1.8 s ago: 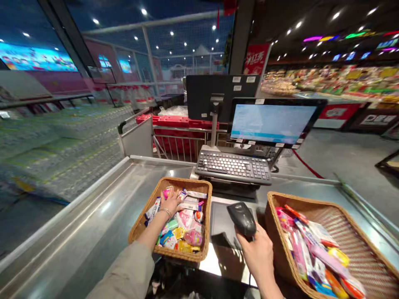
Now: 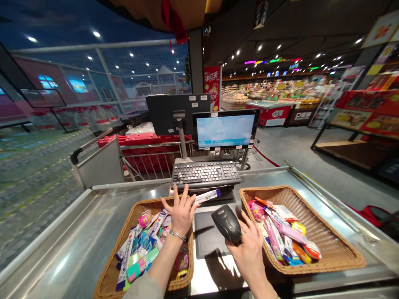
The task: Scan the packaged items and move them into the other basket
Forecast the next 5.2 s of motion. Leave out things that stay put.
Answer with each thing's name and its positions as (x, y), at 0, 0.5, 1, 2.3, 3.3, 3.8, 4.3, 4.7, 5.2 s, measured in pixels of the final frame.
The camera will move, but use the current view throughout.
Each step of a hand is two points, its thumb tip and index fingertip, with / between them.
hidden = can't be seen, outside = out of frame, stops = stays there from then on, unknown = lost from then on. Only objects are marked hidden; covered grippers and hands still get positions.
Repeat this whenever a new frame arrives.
black handheld barcode scanner: (226, 223) (232, 225) (259, 225) (311, 232) (221, 219) (206, 224) stops
white candy stick with purple end: (206, 196) (213, 193) (229, 193) (271, 224) stops
green and pink candy pack with teal cap: (137, 268) (137, 268) (137, 268) (137, 268) (137, 268) (137, 266) (138, 265) (139, 261) (141, 258)
left hand: (196, 202)/(196, 197) (203, 198)/(203, 194) (222, 199)/(220, 193) (246, 200)/(249, 186) (173, 231)/(164, 213) (146, 255)/(147, 233) (135, 278)/(136, 254) (136, 271)/(136, 258) (135, 267)/(138, 256)
right hand: (231, 236)/(229, 227) (237, 237)/(235, 226) (256, 234)/(266, 222) (305, 239)/(315, 235) (219, 230)/(223, 224) (204, 235)/(208, 231) (198, 236)/(203, 232) (199, 235)/(203, 230) (201, 235)/(206, 232)

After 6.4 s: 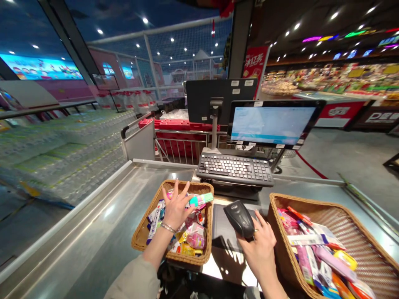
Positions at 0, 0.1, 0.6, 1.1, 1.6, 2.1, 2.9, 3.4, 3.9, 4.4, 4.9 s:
black handheld barcode scanner: (239, 218) (240, 219) (241, 224) (241, 228) (242, 229) (245, 229) (275, 235) (304, 246) (347, 264) outside (370, 268)
green and pink candy pack with teal cap: (201, 199) (205, 198) (214, 195) (217, 195) (219, 194) (221, 193) (241, 194) (259, 199) (280, 206) (310, 211) (309, 233)
left hand: (192, 203)/(194, 197) (196, 202)/(197, 196) (206, 201)/(206, 193) (209, 201)/(209, 192) (211, 199)/(211, 191) (214, 199)/(214, 190) (236, 199)/(236, 190) (256, 203)/(257, 194) (280, 209)/(284, 201) (308, 213)/(318, 199) (282, 209)/(286, 193)
right hand: (240, 231)/(243, 219) (242, 232)/(244, 221) (245, 238)/(244, 224) (248, 243)/(243, 228) (248, 243)/(245, 229) (251, 242)/(248, 225) (278, 247)/(281, 230) (302, 256)/(313, 243) (335, 271)/(355, 263) (382, 292)/outside (354, 272)/(368, 268)

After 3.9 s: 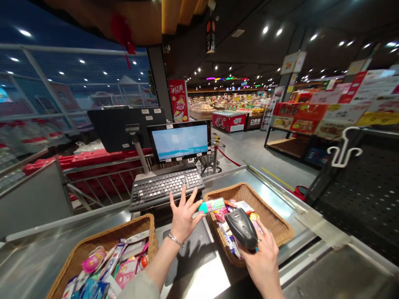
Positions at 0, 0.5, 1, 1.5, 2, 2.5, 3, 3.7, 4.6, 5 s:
black handheld barcode scanner: (242, 228) (264, 227) (252, 222) (216, 225) (181, 239) (163, 251) (159, 258) (160, 255) (167, 250) (166, 252)
green and pink candy pack with teal cap: (212, 205) (230, 198) (234, 215) stops
left hand: (203, 210)/(203, 202) (219, 204)/(220, 190) (204, 210)/(203, 195) (171, 230)/(167, 211) (133, 266)/(126, 245) outside/(93, 279) outside outside (106, 293)/(104, 298) outside
right hand: (238, 239)/(245, 224) (257, 236)/(264, 225) (246, 232)/(252, 223) (211, 237)/(217, 225) (178, 254)/(182, 242) (161, 269)/(164, 259) (157, 274)/(161, 263) (158, 271)/(161, 260) (165, 267)/(168, 255) (164, 268)/(168, 256)

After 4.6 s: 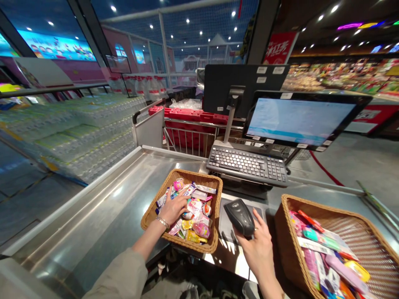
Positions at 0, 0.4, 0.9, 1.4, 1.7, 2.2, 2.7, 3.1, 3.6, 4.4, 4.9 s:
black handheld barcode scanner: (239, 217) (239, 218) (239, 217) (240, 217) (243, 217) (251, 221) (257, 229) (263, 233) (267, 235) (275, 236) (301, 246)
white and orange candy egg: (195, 206) (195, 206) (195, 206) (194, 209) (199, 202) (217, 196) (231, 198) (237, 199) (242, 199) (245, 198) (260, 203)
left hand: (188, 208)/(186, 210) (183, 210)/(180, 208) (189, 222)/(187, 210) (191, 218)/(192, 208) (197, 208)/(199, 198) (215, 200)/(218, 191) (227, 203)/(233, 192) (234, 203)/(241, 193) (242, 205)/(247, 193) (247, 204)/(253, 193) (265, 209)/(272, 198)
right hand: (237, 228)/(239, 221) (237, 229)/(238, 222) (236, 228)/(239, 222) (237, 228)/(240, 222) (242, 230)/(245, 220) (254, 234)/(253, 221) (264, 244)/(260, 228) (270, 248)/(265, 235) (276, 249)/(271, 240) (283, 250)/(279, 235) (305, 261)/(307, 243)

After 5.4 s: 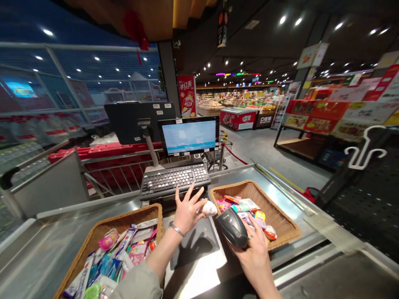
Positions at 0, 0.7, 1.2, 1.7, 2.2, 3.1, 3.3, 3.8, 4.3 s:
black handheld barcode scanner: (232, 228) (266, 227) (262, 222) (233, 217) (202, 221) (184, 229) stops
white and orange candy egg: (209, 208) (231, 202) (247, 219) (268, 241) stops
left hand: (207, 213)/(208, 201) (230, 206)/(236, 195) (217, 202)/(218, 185) (195, 212)/(191, 192) (163, 229)/(155, 207) (124, 264)/(124, 238) (121, 271)/(125, 244) (128, 271)/(129, 258) (132, 260)/(130, 250)
right hand: (233, 237)/(237, 219) (261, 236)/(268, 224) (258, 230)/(265, 224) (229, 227)/(236, 218) (198, 233)/(204, 224) (181, 242)/(185, 235) stops

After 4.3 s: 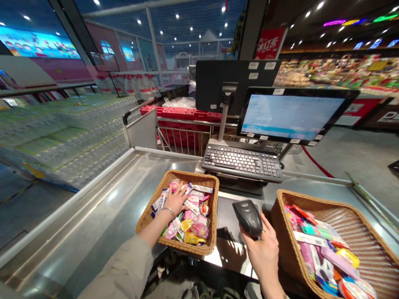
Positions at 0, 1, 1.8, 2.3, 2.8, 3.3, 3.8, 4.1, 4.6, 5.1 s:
black handheld barcode scanner: (248, 218) (254, 221) (251, 221) (248, 221) (247, 222) (247, 223) (249, 225) (253, 226) (270, 229) (298, 236)
white candy stick with purple end: (203, 189) (203, 189) (210, 186) (223, 188) (227, 189) (227, 189) (229, 190) (232, 189) (243, 190) (264, 197)
left hand: (189, 208)/(188, 199) (193, 202)/(192, 198) (203, 188)/(200, 187) (216, 190)/(211, 190) (220, 192)/(215, 191) (220, 192)/(215, 192) (222, 191)/(217, 192) (224, 191)/(218, 193) (234, 191)/(230, 191) (253, 193)/(250, 193)
right hand: (243, 227)/(247, 223) (249, 231)/(253, 224) (250, 231)/(256, 220) (250, 233)/(252, 223) (249, 234)/(251, 222) (250, 236)/(251, 224) (253, 238)/(253, 225) (257, 239)/(257, 225) (273, 242)/(277, 228) (297, 246)/(306, 237)

